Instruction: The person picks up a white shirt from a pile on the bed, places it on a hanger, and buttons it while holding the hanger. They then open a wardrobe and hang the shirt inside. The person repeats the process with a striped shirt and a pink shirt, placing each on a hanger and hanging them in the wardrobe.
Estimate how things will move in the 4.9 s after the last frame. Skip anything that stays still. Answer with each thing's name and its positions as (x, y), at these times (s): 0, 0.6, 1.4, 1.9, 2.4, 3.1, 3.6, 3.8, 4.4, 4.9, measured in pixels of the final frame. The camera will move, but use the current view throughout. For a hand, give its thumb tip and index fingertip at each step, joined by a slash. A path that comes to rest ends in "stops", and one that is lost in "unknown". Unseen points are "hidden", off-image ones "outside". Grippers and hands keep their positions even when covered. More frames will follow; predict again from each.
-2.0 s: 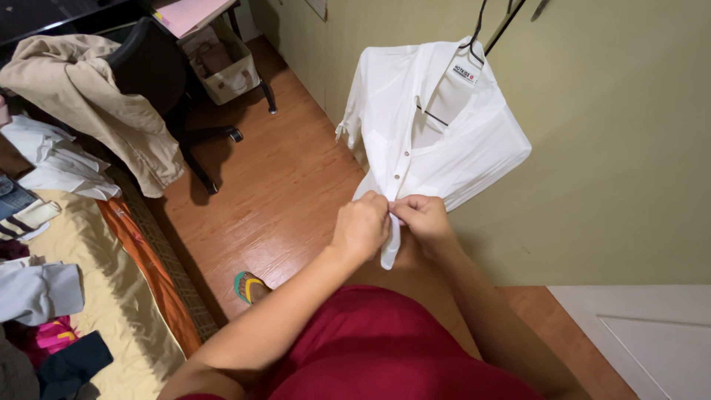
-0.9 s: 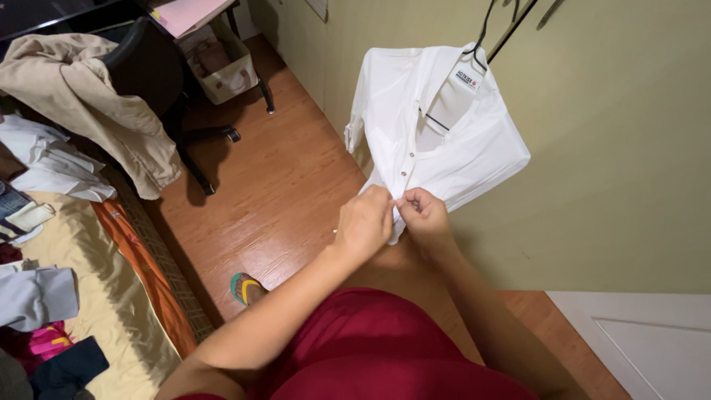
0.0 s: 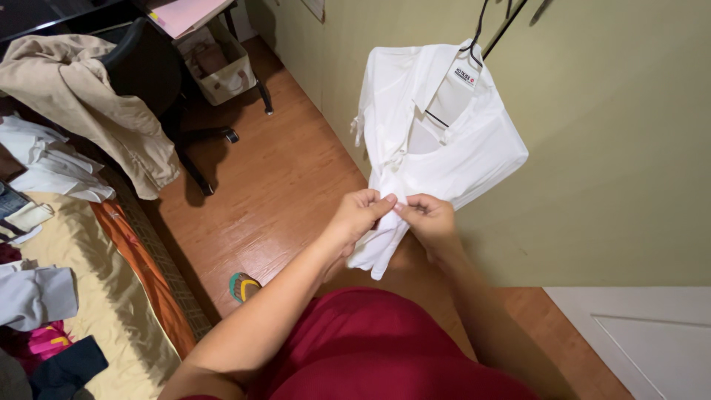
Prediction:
left hand: (393, 201)/(390, 207) (392, 211)/(391, 212) (392, 215)/(393, 213) (394, 219)/(392, 219) (393, 218)/(390, 218) (393, 227)/(389, 226) (390, 211)/(385, 212) (391, 215)/(385, 211) (388, 196)/(386, 204) (390, 206)/(392, 205)
right hand: (397, 208)/(396, 204) (402, 212)/(401, 211) (402, 210)/(402, 213) (400, 219)/(398, 221) (400, 213)/(399, 217) (402, 213)/(399, 218) (401, 214)/(401, 217) (400, 211)/(398, 215) (400, 201)/(399, 205) (411, 176)/(403, 169)

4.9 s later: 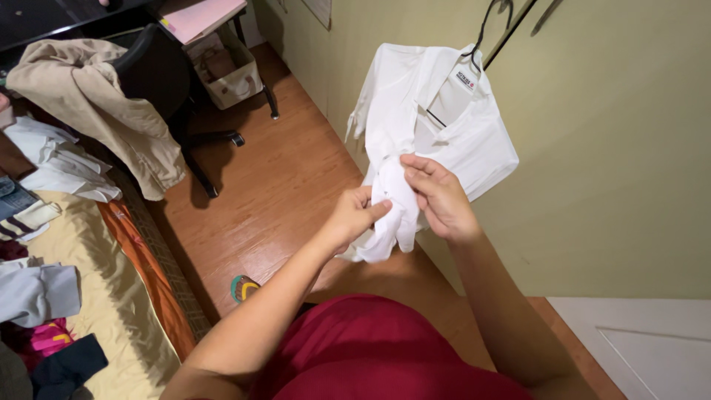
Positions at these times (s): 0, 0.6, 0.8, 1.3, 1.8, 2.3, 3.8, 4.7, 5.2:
white button-up shirt: (427, 142) (427, 142) (428, 140) (428, 146) (429, 144) (427, 147) (382, 109) (412, 113) (414, 135)
left hand: (390, 205)/(393, 204) (374, 194)/(376, 190) (379, 200)/(381, 199) (390, 209)/(384, 202) (390, 210)/(388, 203) (381, 214)/(374, 211) (322, 151)/(318, 149) (367, 159)/(362, 154) (374, 184)/(370, 178)
right hand: (411, 175)/(403, 168) (404, 202)/(403, 199) (399, 199)/(399, 200) (400, 203)/(399, 206) (397, 207)/(397, 208) (386, 210)/(384, 212) (328, 153)/(330, 147) (378, 158)/(380, 154) (385, 181)/(383, 175)

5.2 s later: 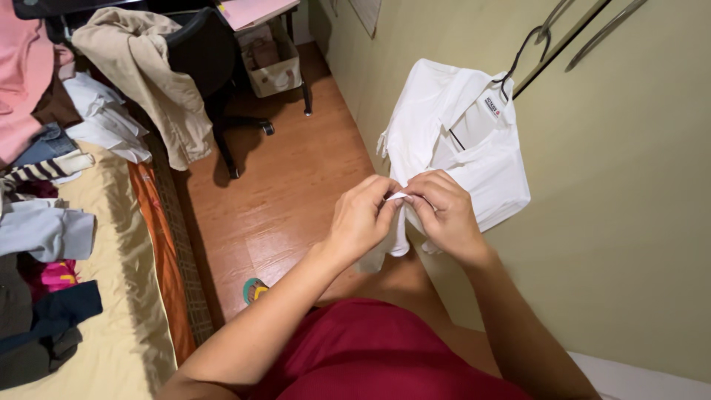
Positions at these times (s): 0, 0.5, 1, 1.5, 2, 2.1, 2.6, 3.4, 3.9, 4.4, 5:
left hand: (397, 198)/(395, 191) (399, 208)/(401, 203) (393, 213)/(394, 209) (397, 224)/(399, 216) (394, 225)/(394, 218) (393, 223)/(391, 218) (381, 214)/(383, 208) (394, 215)/(391, 213) (401, 224)/(407, 221) (388, 215)/(399, 212) (356, 214)/(352, 219)
right hand: (409, 197)/(408, 190) (407, 210)/(405, 204) (408, 215)/(407, 216) (410, 218)/(411, 221) (408, 229)/(400, 227) (407, 228)/(398, 225) (395, 212)/(396, 206) (406, 210)/(403, 204) (409, 186)/(409, 177) (404, 235)/(402, 225) (426, 219)/(428, 214)

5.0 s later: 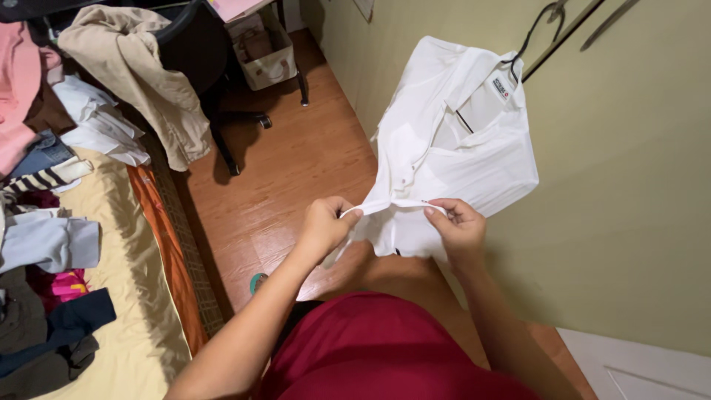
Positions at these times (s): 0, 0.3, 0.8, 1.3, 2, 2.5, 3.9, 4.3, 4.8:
left hand: (358, 211)/(354, 216) (388, 212)/(391, 214) (407, 221)/(408, 217) (410, 226)/(411, 220) (405, 222)/(406, 222) (406, 230)/(408, 228) (403, 231)/(404, 222) (408, 236)/(400, 222) (395, 226)/(393, 221)
right hand: (428, 212)/(430, 205) (424, 216)/(423, 211) (417, 235)/(416, 225) (425, 224)/(418, 232) (421, 228)/(416, 234) (421, 224)/(419, 233) (413, 228)/(411, 234) (411, 228)/(406, 235) (406, 231)/(399, 230)

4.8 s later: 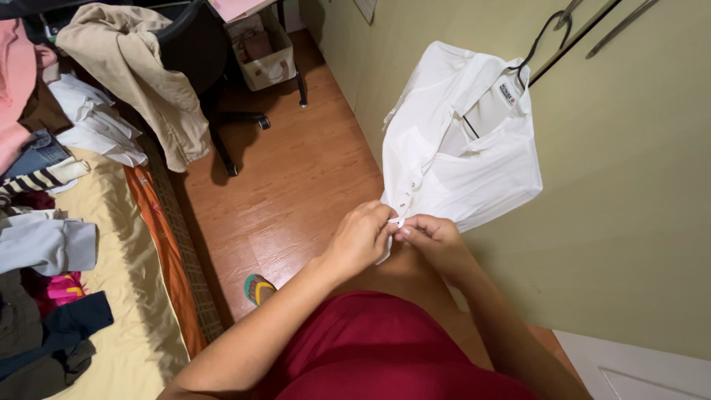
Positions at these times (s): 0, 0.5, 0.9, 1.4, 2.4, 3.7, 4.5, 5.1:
white button-up shirt: (457, 149) (460, 145) (462, 144) (459, 145) (456, 149) (446, 145) (441, 145) (439, 154)
left hand: (394, 225)/(391, 220) (390, 210)/(387, 205) (393, 211)/(387, 212) (392, 214)/(391, 210) (397, 221)/(400, 212) (399, 230)/(398, 225) (375, 227)/(371, 225) (364, 229)/(364, 230)
right hand: (405, 230)/(397, 229) (401, 210)/(402, 205) (403, 206)/(406, 204) (402, 210)/(401, 208) (422, 210)/(422, 210) (407, 223)/(407, 231) (395, 228)/(393, 204) (376, 237)/(373, 227)

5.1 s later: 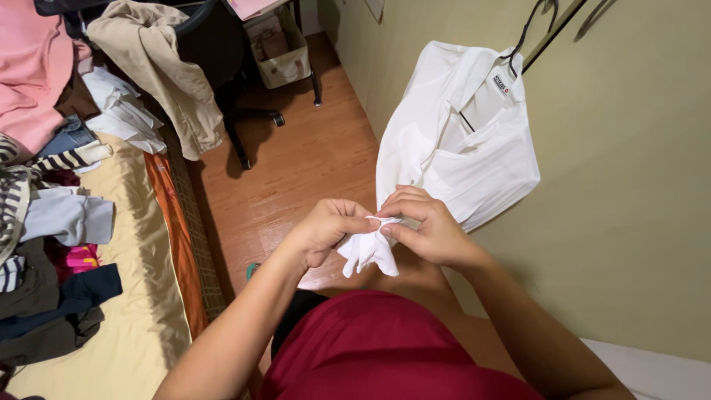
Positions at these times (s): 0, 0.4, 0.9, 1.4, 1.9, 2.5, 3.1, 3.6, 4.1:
white button-up shirt: (452, 150) (455, 149) (453, 141) (453, 151) (461, 153) (470, 123) (401, 130) hidden hidden
black clothes hanger: (511, 57) (511, 57) (511, 57) (511, 57) (511, 57) outside outside hidden hidden
cream wardrobe door: (428, 24) (428, 24) (428, 24) (428, 24) (428, 24) (428, 24) outside outside outside
left hand: (373, 222)/(373, 224) (379, 216)/(381, 216) (384, 222)/(383, 215) (382, 212)/(384, 221) (374, 196)/(369, 186) (366, 167)/(365, 159) (340, 133)/(339, 133) unknown
right hand: (384, 230)/(382, 220) (389, 220)/(388, 210) (395, 212)/(396, 206) (400, 222)/(394, 215) (468, 184)/(475, 168) (548, 98)/(552, 97) (568, 5)/outside (372, 40)/outside (414, 14)/outside

